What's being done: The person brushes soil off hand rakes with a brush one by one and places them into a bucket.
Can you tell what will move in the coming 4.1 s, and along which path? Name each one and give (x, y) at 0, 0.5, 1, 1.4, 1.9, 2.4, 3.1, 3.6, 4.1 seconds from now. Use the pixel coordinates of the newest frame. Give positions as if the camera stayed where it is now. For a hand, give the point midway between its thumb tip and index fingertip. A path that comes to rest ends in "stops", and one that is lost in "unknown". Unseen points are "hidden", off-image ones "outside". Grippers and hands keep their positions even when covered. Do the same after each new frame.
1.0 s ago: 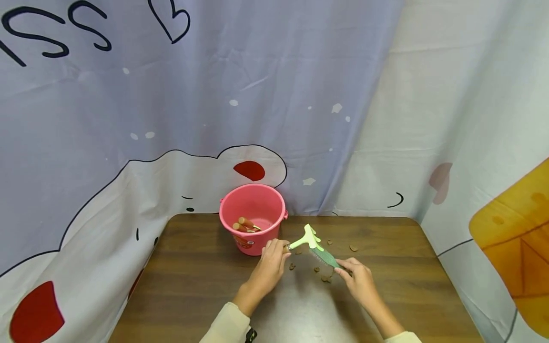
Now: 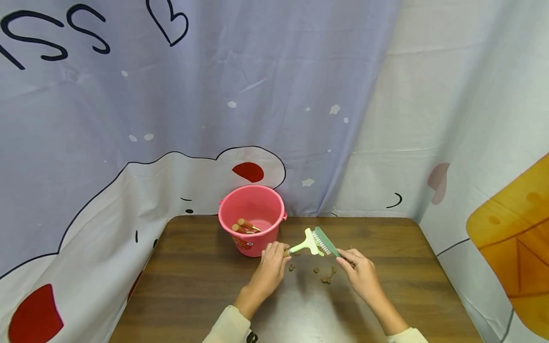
light green hand rake with wooden handle: (302, 245) (302, 244) (295, 236) (278, 225) (259, 212) (259, 209) (261, 213) (261, 224) (262, 227)
green brush with white bristles: (330, 246) (334, 253) (342, 255) (346, 254) (348, 251) (349, 252) (353, 258) (356, 258) (359, 261)
left hand: (290, 251) (291, 251) (281, 244) (266, 235) (250, 223) (249, 219) (255, 216) (258, 219) (258, 220)
right hand: (336, 253) (341, 260) (348, 261) (351, 260) (354, 257) (356, 258) (359, 262) (362, 263) (366, 266)

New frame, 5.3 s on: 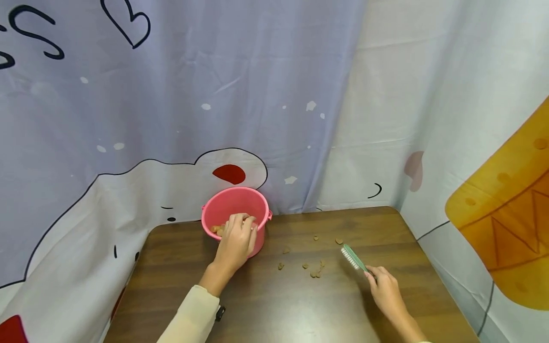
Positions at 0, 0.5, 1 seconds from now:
green brush with white bristles: (356, 261) (354, 270) (349, 278)
left hand: (255, 223) (251, 249) (236, 265)
right hand: (363, 268) (360, 277) (354, 284)

